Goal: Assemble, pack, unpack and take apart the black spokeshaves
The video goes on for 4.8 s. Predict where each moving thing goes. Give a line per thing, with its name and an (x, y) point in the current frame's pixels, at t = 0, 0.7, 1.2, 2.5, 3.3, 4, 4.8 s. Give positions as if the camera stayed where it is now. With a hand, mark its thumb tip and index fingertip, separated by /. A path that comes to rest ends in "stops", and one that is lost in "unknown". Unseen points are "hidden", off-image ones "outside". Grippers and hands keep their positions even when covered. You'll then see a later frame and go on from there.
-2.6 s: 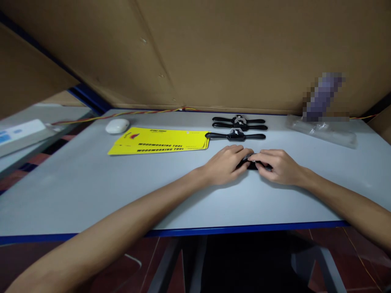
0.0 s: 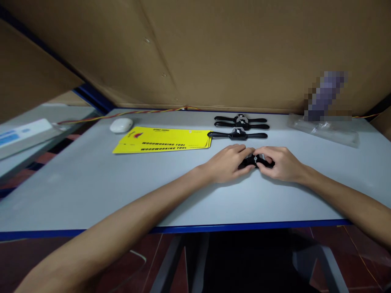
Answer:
black spokeshave: (255, 161) (256, 159) (254, 160) (237, 139) (238, 137) (239, 137) (257, 161)
left hand: (254, 166)/(252, 157) (255, 164)/(250, 159) (254, 165)/(248, 160) (236, 142)/(230, 131) (232, 140)/(233, 132) (232, 141)/(234, 133) (249, 154)/(245, 158)
right hand: (259, 162)/(253, 158) (255, 158)/(260, 160) (254, 159)/(259, 162) (269, 150)/(267, 149) (268, 151)/(265, 152) (268, 151)/(260, 144) (260, 163)/(258, 156)

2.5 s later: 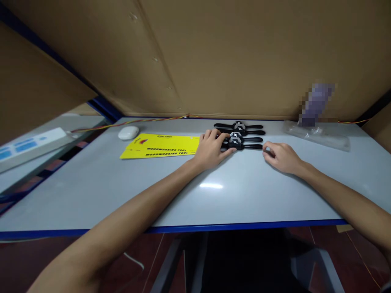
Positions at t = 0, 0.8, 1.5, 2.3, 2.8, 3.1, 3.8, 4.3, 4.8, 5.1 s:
black spokeshave: (235, 144) (236, 143) (237, 143) (254, 165) (254, 163) stops
left hand: (234, 148)/(229, 137) (230, 146)/(231, 138) (230, 146)/(232, 139) (245, 158)/(242, 162) (249, 164)/(253, 162) (247, 162)/(251, 161) (247, 161)/(248, 163) stops
right hand: (266, 154)/(264, 154) (264, 155)/(261, 156) (264, 155)/(257, 149) (256, 167)/(255, 160) (256, 163)/(258, 162) (255, 162)/(258, 162) (254, 161)/(259, 164) (254, 162)/(259, 164) (255, 160)/(258, 163) (254, 158)/(259, 164)

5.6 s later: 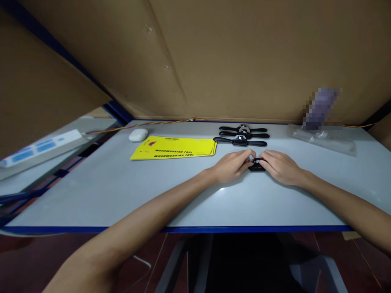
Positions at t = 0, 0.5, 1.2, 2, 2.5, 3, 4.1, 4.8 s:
right hand: (260, 161)/(261, 166) (260, 158)/(260, 163) (265, 160)/(260, 160) (266, 160)/(259, 158) (265, 160)/(259, 158) (265, 160)/(259, 158) (259, 166)/(258, 159) (260, 162)/(261, 164)

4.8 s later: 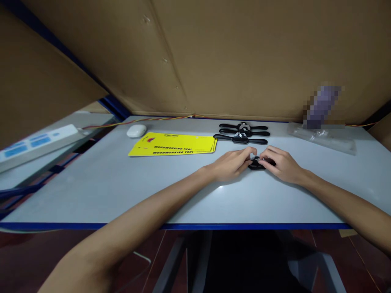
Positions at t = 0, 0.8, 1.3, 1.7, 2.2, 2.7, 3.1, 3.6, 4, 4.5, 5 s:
black spokeshave: (241, 138) (241, 138) (241, 138) (241, 138) (241, 138) (241, 138) (243, 140) (243, 142) (243, 142) (247, 145) (251, 155)
steel spokeshave blade: hidden hidden (266, 146) (276, 145) (278, 144) (279, 145) (283, 144) stops
black cap plate: hidden hidden (275, 146) (284, 144) (285, 145) (287, 146) (295, 145) (298, 150) hidden hidden hidden
left hand: (249, 162)/(255, 157) (253, 162)/(253, 159) (253, 162)/(259, 150) (256, 164)/(259, 151) (249, 160)/(253, 147) (248, 160)/(250, 146) (249, 160)/(251, 147) (249, 160)/(251, 146) (249, 158)/(247, 142) (249, 157)/(249, 142) (247, 159)/(253, 146)
right hand: (260, 160)/(261, 163) (269, 154)/(270, 151) (274, 149)/(272, 150) (282, 142)/(285, 150) (283, 145)/(282, 140) (286, 149)/(281, 146) (293, 146)/(291, 147) (297, 154)/(294, 148) (284, 150)/(279, 145) (280, 150)/(274, 151) (274, 152)/(267, 145)

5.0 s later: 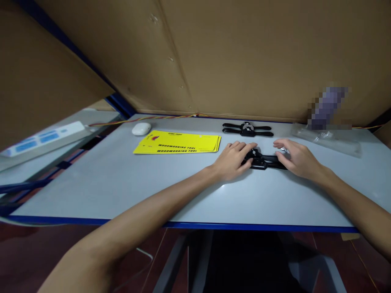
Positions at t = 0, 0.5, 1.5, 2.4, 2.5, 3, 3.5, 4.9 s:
black spokeshave: (258, 165) (259, 175) stops
black spokeshave: (254, 155) (261, 165) (260, 163) (259, 162) (260, 162) (259, 162) (262, 163) (262, 164)
left hand: (250, 159)/(256, 146) (251, 166)/(262, 163) (252, 160)/(256, 161) (252, 160)/(260, 155) (251, 160)/(259, 155) (251, 160)/(257, 158) (249, 161)/(259, 161) (245, 163)/(261, 167)
right hand: (277, 153)/(270, 146) (262, 168)/(266, 163) (265, 161)/(267, 166) (265, 160)/(270, 167) (265, 159)/(271, 166) (264, 159)/(273, 164) (266, 157)/(269, 161) (263, 157)/(265, 161)

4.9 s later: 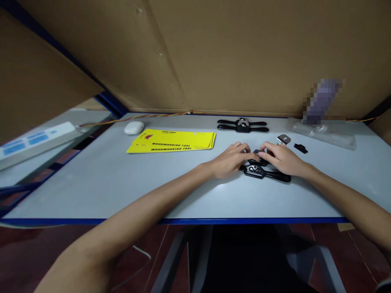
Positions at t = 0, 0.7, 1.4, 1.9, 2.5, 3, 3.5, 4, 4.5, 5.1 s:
steel spokeshave blade: hidden hidden hidden (260, 152) (260, 152) (260, 152) (257, 153) (287, 132) (284, 135) (284, 137)
black cap plate: hidden hidden hidden hidden (259, 156) (259, 156) (257, 155) (292, 128) (288, 131) (295, 131)
left hand: (241, 159)/(257, 162) (241, 161)/(262, 158) (243, 160)/(257, 164) (242, 161)/(256, 164) (244, 158)/(252, 159) (245, 158)/(253, 159) (244, 158)/(249, 156) stops
right hand: (258, 152)/(261, 156) (261, 163)/(258, 155) (261, 152)/(258, 156) (262, 160)/(255, 151) (274, 138)/(269, 140) (280, 138)/(276, 138) (261, 158)/(251, 152) (291, 129)/(290, 119) (287, 133)/(284, 128) (295, 133)/(288, 127)

